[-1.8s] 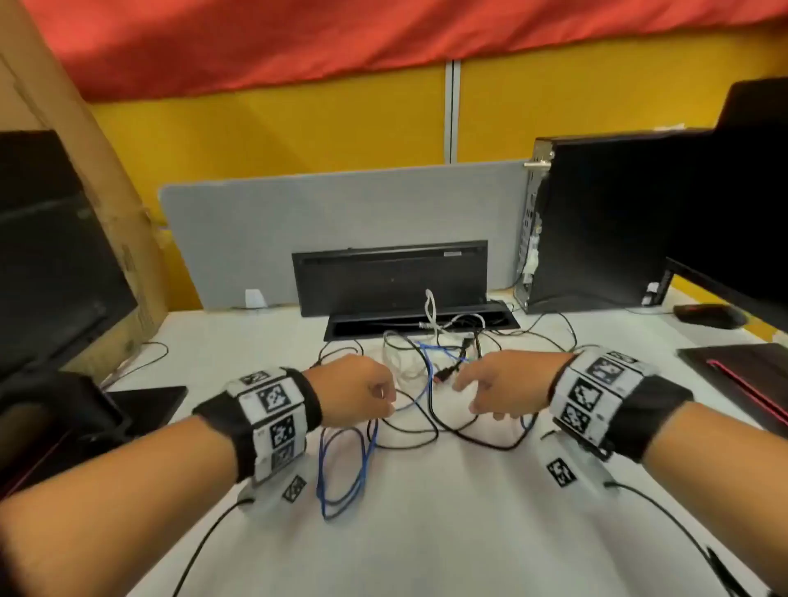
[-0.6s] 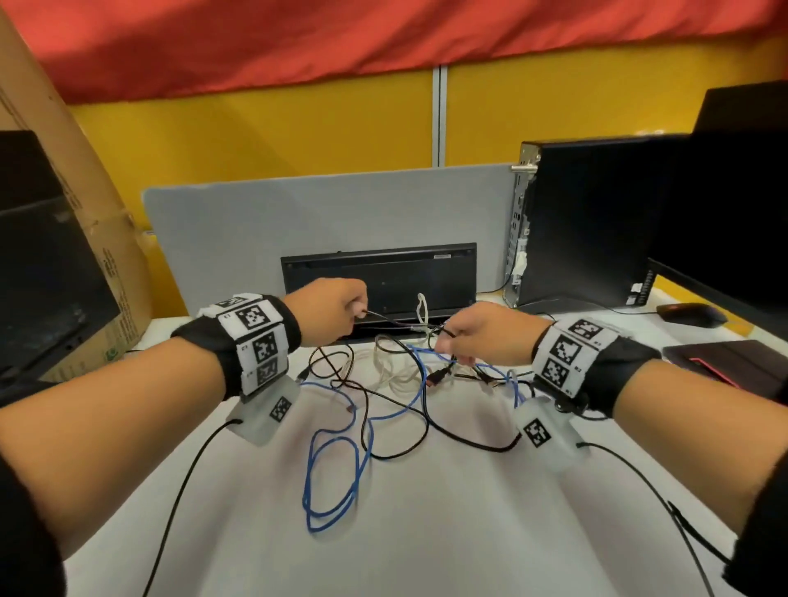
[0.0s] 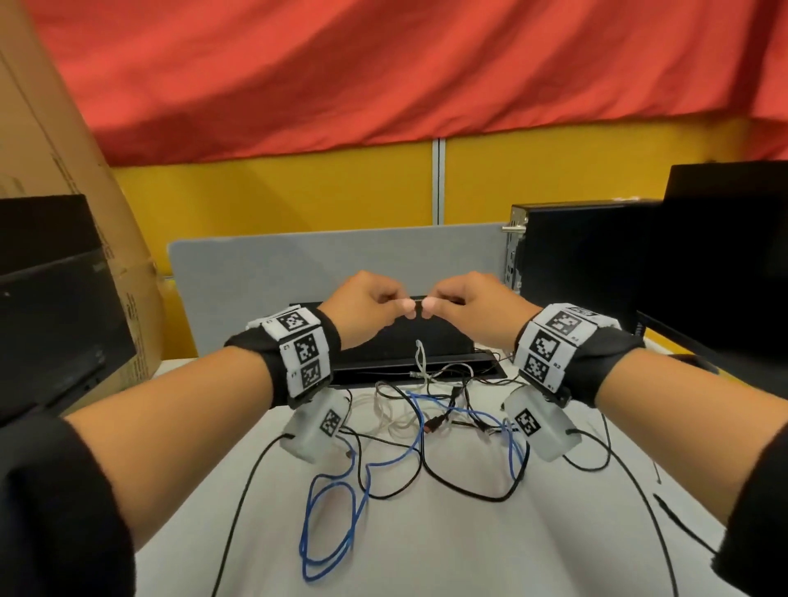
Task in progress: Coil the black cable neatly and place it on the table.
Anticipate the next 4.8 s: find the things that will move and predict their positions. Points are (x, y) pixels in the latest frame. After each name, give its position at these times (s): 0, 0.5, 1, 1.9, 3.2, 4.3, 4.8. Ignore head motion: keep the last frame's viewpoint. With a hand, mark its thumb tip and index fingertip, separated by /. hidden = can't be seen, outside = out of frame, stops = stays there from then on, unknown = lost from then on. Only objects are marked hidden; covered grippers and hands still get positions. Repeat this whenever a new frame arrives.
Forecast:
thin black USB cable: (419, 302) (414, 284) (410, 289) (434, 288) (423, 283) (467, 265) (480, 264)
left hand: (412, 299)/(411, 317) (347, 284)/(349, 305) (406, 280)/(403, 300) (364, 276)/(367, 297) (342, 270)/(344, 290) (323, 275)/(318, 297) (284, 278)/(278, 301)
right hand: (423, 298)/(424, 316) (480, 273)/(486, 296) (407, 294)/(399, 301) (512, 283)/(507, 290) (505, 277)/(490, 268) (548, 250)/(539, 257) (589, 250)/(581, 255)

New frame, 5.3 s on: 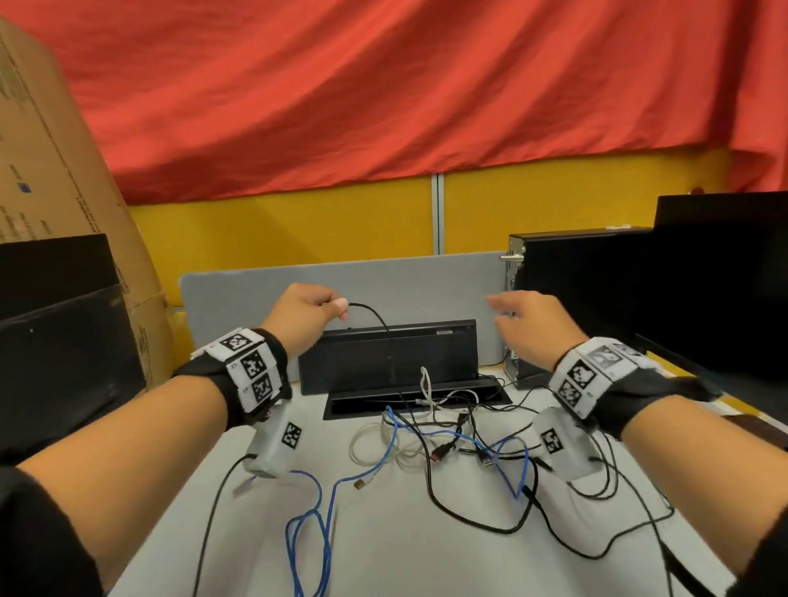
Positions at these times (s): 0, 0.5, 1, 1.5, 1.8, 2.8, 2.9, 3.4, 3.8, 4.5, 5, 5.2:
thin black USB cable: (379, 318) (441, 315) (387, 357) (403, 348) (415, 340) (378, 350) (384, 351) (404, 347) (422, 326) (384, 328) (399, 323) (402, 334)
left hand: (342, 297)/(345, 320) (399, 323)/(405, 350) (394, 332)/(397, 303) (403, 352)/(422, 341) (408, 352)/(439, 347) (382, 314)/(376, 294) (389, 323)/(391, 300) (410, 332)/(438, 347) (410, 318)/(436, 309) (386, 295)/(385, 278) (401, 338)/(403, 300) (395, 338)/(413, 332)
right hand: (501, 317)/(487, 298) (459, 304)/(443, 318) (426, 407)/(427, 429) (416, 366)/(425, 398) (424, 316)/(433, 342) (401, 370)/(415, 401) (403, 362)/(412, 390) (416, 310)/(426, 323) (435, 327)/(434, 353) (407, 388)/(410, 399) (419, 347)/(416, 365) (432, 307)/(430, 331)

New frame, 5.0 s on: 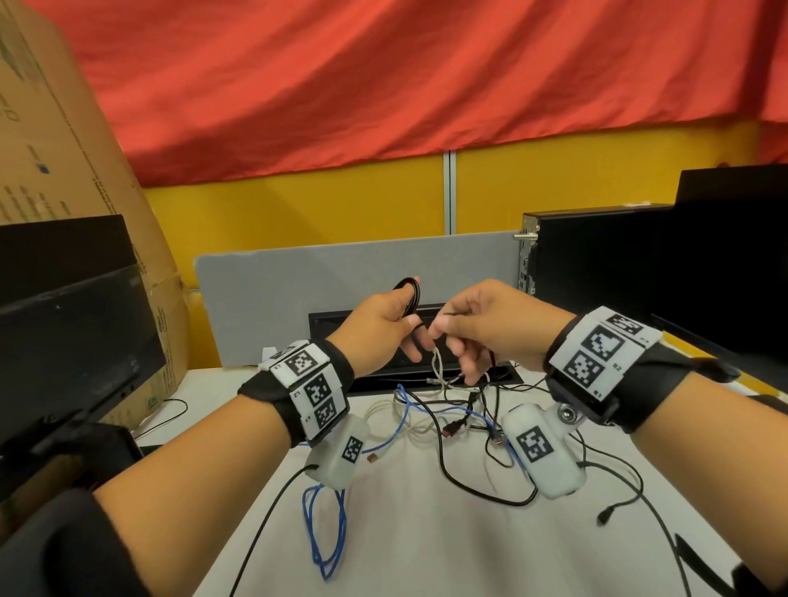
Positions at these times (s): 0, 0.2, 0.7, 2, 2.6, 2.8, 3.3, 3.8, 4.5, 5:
thin black USB cable: (412, 299) (415, 310) (439, 304) (402, 315) (425, 320) (437, 316) (395, 304) (388, 295) (420, 322) (433, 337)
left hand: (414, 315)/(416, 277) (408, 314)/(426, 308) (429, 305)/(461, 308) (413, 290)/(427, 287) (437, 316)/(461, 317) (437, 308)/(465, 303) (401, 269)/(415, 265) (395, 285)/(400, 281) (440, 329)/(439, 340) (426, 309)/(424, 340)
right hand: (432, 322)/(429, 340) (446, 282)/(443, 306) (451, 270)/(443, 285) (430, 319)/(441, 345) (441, 291)/(442, 300) (450, 283)/(435, 290) (430, 334)/(414, 341) (418, 349)/(421, 363) (445, 308)/(436, 308) (430, 335)/(412, 287)

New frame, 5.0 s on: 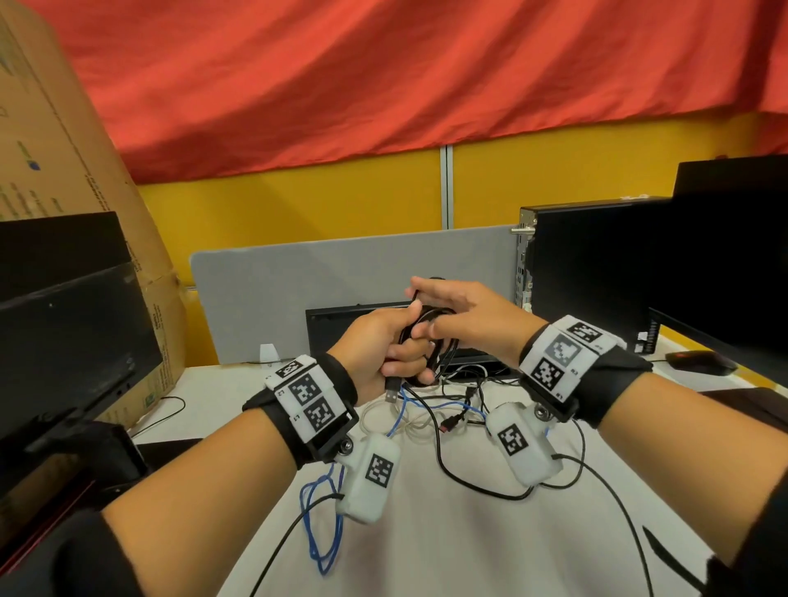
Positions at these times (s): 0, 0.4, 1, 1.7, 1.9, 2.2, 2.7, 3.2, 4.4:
thin black USB cable: (428, 332) (429, 336) (421, 344) (417, 337) (414, 337) (410, 334) (406, 343) (416, 340) (423, 329)
left hand: (421, 304)/(419, 335) (413, 296)/(433, 327) (401, 305)/(410, 314) (416, 292)/(410, 320) (405, 289)/(400, 316) (400, 290)/(397, 316) (391, 297)/(397, 322) (394, 299)/(404, 323) (400, 291)/(412, 313)
right hand: (426, 330)/(408, 282) (445, 312)/(420, 318) (410, 316)/(403, 294) (426, 301)/(419, 319) (441, 304)/(417, 314) (442, 300)/(427, 309) (445, 315)/(438, 317) (449, 319)/(446, 319) (415, 347)/(417, 343)

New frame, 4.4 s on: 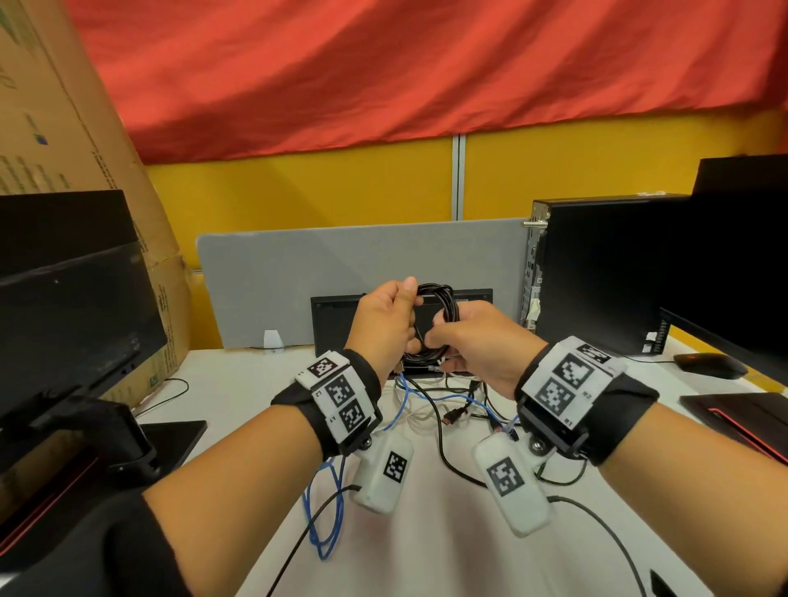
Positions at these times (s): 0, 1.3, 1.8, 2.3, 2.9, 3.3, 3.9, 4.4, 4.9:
thin black USB cable: (432, 319) (390, 317) (419, 305) (418, 307) (425, 313) (419, 320) (402, 318) (417, 320) (429, 343)
left hand: (409, 280)/(420, 303) (362, 277)/(374, 298) (382, 283)/(401, 296) (387, 292)/(407, 302) (390, 304)/(407, 313) (385, 297)/(402, 307) (392, 300)/(400, 289) (400, 303)/(435, 298) (434, 355)/(461, 330)
right hand: (423, 337)/(426, 333) (456, 309)/(441, 316) (441, 318)/(430, 323) (432, 314)/(425, 320) (420, 328)/(420, 313) (450, 345)/(442, 315) (435, 348)/(430, 350) (437, 339)/(423, 335) (426, 338)/(419, 325)

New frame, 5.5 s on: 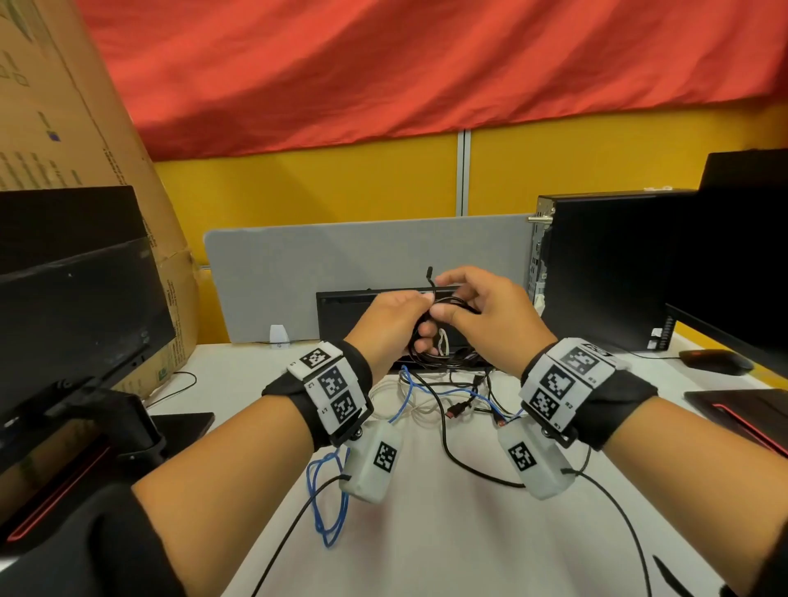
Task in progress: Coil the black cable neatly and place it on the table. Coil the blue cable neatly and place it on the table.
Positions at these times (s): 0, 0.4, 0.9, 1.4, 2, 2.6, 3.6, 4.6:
thin black USB cable: (433, 327) (430, 337) (423, 346) (400, 350) (343, 365) (289, 413) hidden (283, 457)
blue cable: (341, 499) (341, 499) (341, 499) (341, 499) (341, 499) (341, 499) (337, 434) (501, 213)
left hand: (432, 295)/(444, 311) (422, 299)/(426, 324) (414, 299)/(417, 320) (393, 307)/(395, 330) (346, 324)/(348, 343) (282, 395)/(284, 400) (388, 409)/(364, 424) (421, 248)/(418, 269)
right hand: (433, 306)/(434, 283) (440, 324)/(422, 291) (408, 336)/(424, 337) (412, 330)/(415, 321) (379, 344)/(381, 352) (335, 386)/(341, 398) (412, 413)/(387, 389) (530, 231)/(531, 246)

